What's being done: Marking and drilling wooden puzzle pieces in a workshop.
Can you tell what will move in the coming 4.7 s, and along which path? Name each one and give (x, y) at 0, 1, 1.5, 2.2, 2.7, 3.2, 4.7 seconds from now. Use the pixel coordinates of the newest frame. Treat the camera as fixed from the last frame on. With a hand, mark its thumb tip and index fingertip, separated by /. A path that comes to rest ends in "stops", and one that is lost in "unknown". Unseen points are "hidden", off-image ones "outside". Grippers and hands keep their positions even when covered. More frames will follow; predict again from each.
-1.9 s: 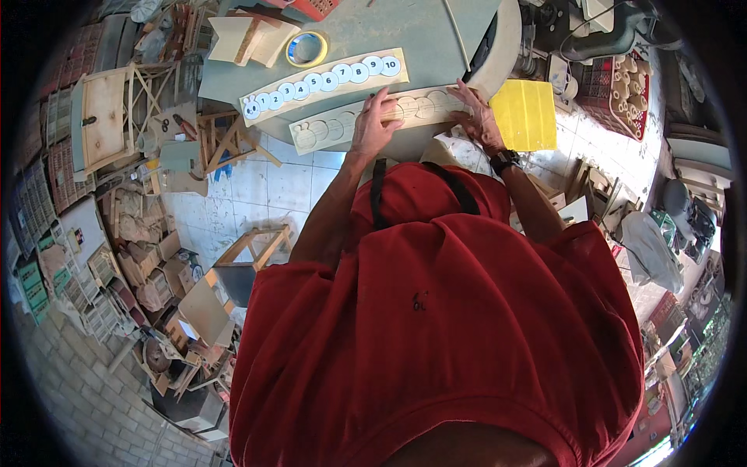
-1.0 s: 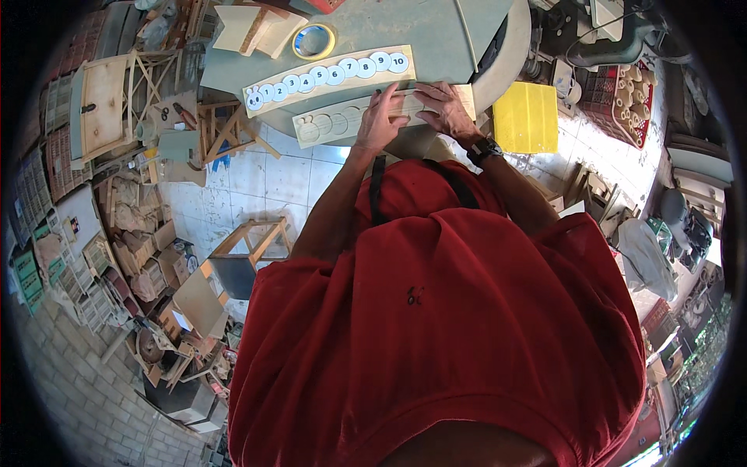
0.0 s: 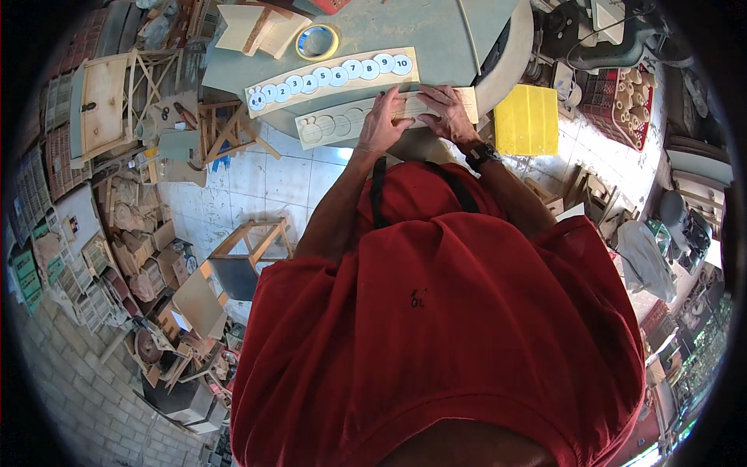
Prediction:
left hand: (412, 122)/(396, 85) (401, 124)/(386, 90) (402, 125)/(389, 94) (268, 118)/(249, 84) (274, 115)/(270, 86) (288, 104)/(286, 83) (283, 112)/(280, 75)
right hand: (422, 120)/(418, 96) (421, 118)/(418, 94) (423, 118)/(421, 94) (411, 97)/(420, 77) (422, 146)/(439, 135) (422, 148)/(437, 134) (416, 151)/(429, 134)

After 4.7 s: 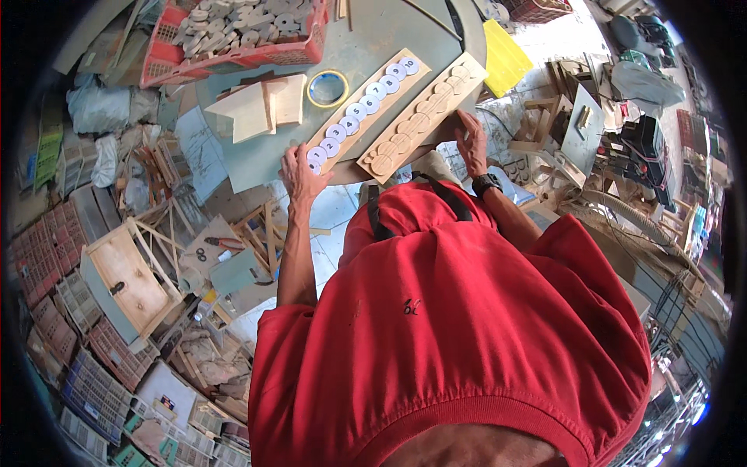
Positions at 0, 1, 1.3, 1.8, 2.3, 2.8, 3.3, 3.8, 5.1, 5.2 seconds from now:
wooden board with numbered paper caterpillar: (361, 113) (357, 115) (357, 115) (357, 115) (343, 119) (308, 137) (323, 131) (471, 93) (516, 93) (515, 89)
plain wooden caterpillar puzzle board: (423, 117) (430, 119) (436, 129) (432, 145) (444, 147) (516, 148) (545, 161) (543, 188) (544, 207) (547, 207)
left hand: (329, 174)/(304, 143) (373, 171)/(363, 163) (369, 176)/(357, 167) (354, 179)/(346, 169) (275, 185)/(284, 187) (273, 190)/(270, 186) (264, 171)/(260, 167) (423, 9)/(431, 14) (549, 69)/(544, 69) (541, 66)/(538, 67)
right hand: (459, 132)/(460, 111) (488, 65)/(485, 72) (504, 86)/(496, 83) (515, 117)/(501, 116) (536, 156)/(523, 150) (584, 190)/(575, 182) (591, 217)/(585, 209) (557, 253)/(552, 245) (522, 252)/(518, 253) (520, 249)/(517, 253)

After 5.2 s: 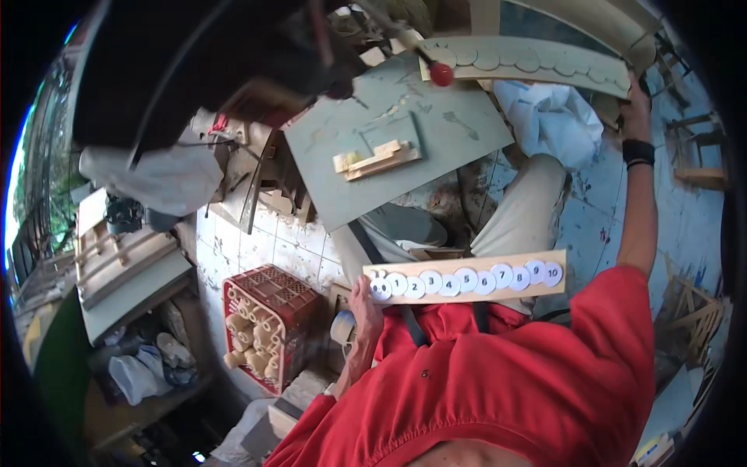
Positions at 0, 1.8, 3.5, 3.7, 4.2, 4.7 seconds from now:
wooden board with numbered paper caterpillar: (466, 279) (458, 317) stops
plain wooden caterpillar puzzle board: (528, 61) (460, 79) (481, 90) (484, 93) (409, 90) (378, 82)
small gray jig with wooden blocks: (379, 151) (288, 255) (243, 198) stops
left hand: (376, 278)/(379, 276) (278, 265)/(284, 253) (250, 210)/(236, 203) (258, 194)/(235, 193) (352, 167)/(318, 138) (322, 135)/(304, 105)
right hand: (648, 87)/(639, 79) (557, 64)/(549, 51) (553, 61)/(544, 47) (564, 51)/(554, 46) (505, 41)/(497, 39) (481, 23)/(473, 24)

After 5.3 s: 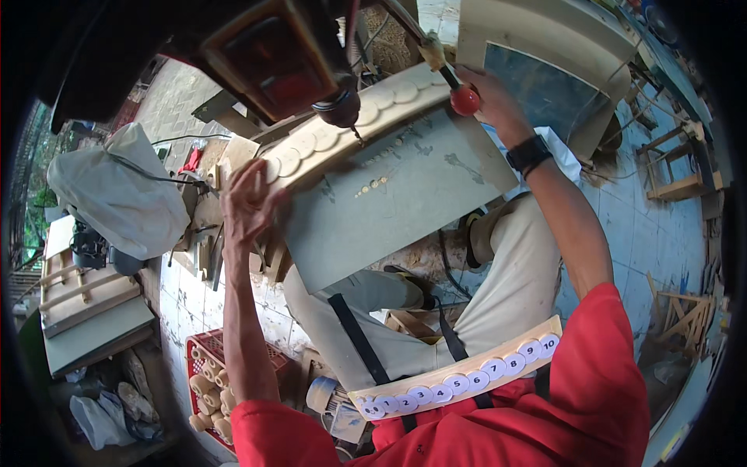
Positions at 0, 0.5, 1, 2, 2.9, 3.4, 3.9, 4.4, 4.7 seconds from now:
wooden board with numbered paper caterpillar: (460, 381) (460, 381) (460, 381) (453, 366) (407, 209) (402, 215) (417, 198) (409, 198) (406, 198)
plain wooden caterpillar puzzle board: (350, 123) (348, 124) (367, 145) (357, 159) (357, 159) (357, 159) (357, 159) (362, 145) (366, 143)
left hand: (283, 189)/(261, 161) (282, 185)/(256, 160) (310, 203)/(278, 169) (342, 379)/(343, 368) (299, 236)/(290, 231) (343, 271)/(304, 242) (317, 252)/(279, 227) (295, 205)/(271, 160) (290, 207)/(273, 164)
right hand: (459, 69)/(447, 69) (399, 206)/(376, 181) (493, 90)/(488, 80) (561, 277)/(552, 278) (529, 130)/(519, 137) (521, 125)/(512, 121) (524, 121)/(514, 117) (520, 120)/(510, 116) (518, 120)/(508, 117)

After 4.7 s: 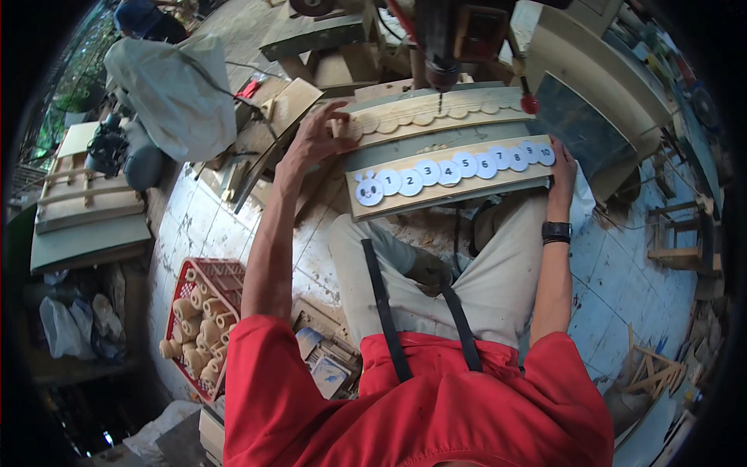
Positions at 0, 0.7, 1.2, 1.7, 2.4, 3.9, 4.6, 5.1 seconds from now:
wooden board with numbered paper caterpillar: (452, 170) (454, 171) (462, 200) (442, 277) stops
plain wooden caterpillar puzzle board: (438, 113) (439, 112) (443, 114) (447, 106) (448, 122) (460, 156) (460, 163) (456, 166)
left hand: (353, 145)/(347, 106) (358, 146)/(350, 110) (361, 147)/(354, 108) (361, 139)/(354, 104) (362, 158)/(364, 123) (379, 192)/(362, 158) (387, 192)/(367, 156) (379, 221)/(355, 190)
right hand: (557, 141)/(549, 136) (557, 140)/(547, 142) (568, 169)/(558, 169) (555, 256)/(548, 248) (535, 114)/(535, 107) (558, 160)/(559, 147) (568, 189)/(573, 172) (441, 316)/(428, 297)

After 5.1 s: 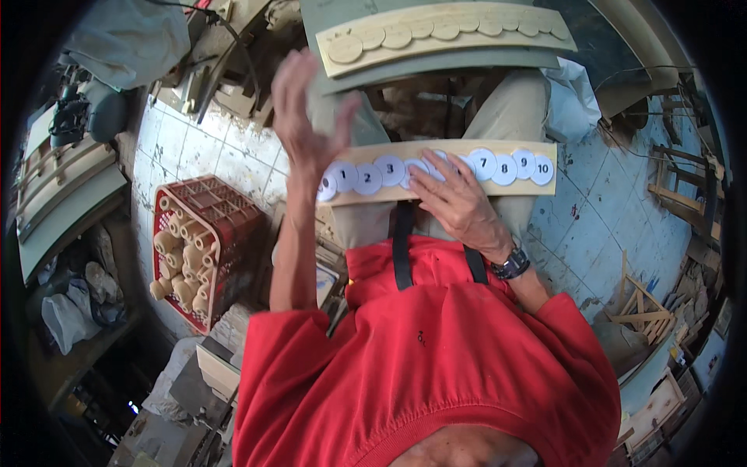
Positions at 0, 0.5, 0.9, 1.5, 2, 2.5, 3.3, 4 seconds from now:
wooden board with numbered paper caterpillar: (434, 170) (425, 175) (426, 175) (393, 184) (358, 59) (430, 37) (444, 34) (446, 34)
plain wooden caterpillar puzzle board: (446, 33) (446, 33) (446, 33) (448, 38) (447, 165) (437, 186) stops
left hand: (353, 97)/(320, 60) (402, 206)/(405, 169) (410, 202)/(408, 160) (354, 223)/(339, 167) (312, 119)/(283, 61) (412, 67)/(386, 3) (360, 64)/(323, 27) (361, 61)/(320, 22)
right hand: (434, 208)/(418, 186) (433, 210)/(411, 200) (492, 114)/(486, 74) (478, 59)/(452, 6) (464, 192)/(453, 138) (452, 217)/(441, 166) (427, 43)/(420, 19) unknown

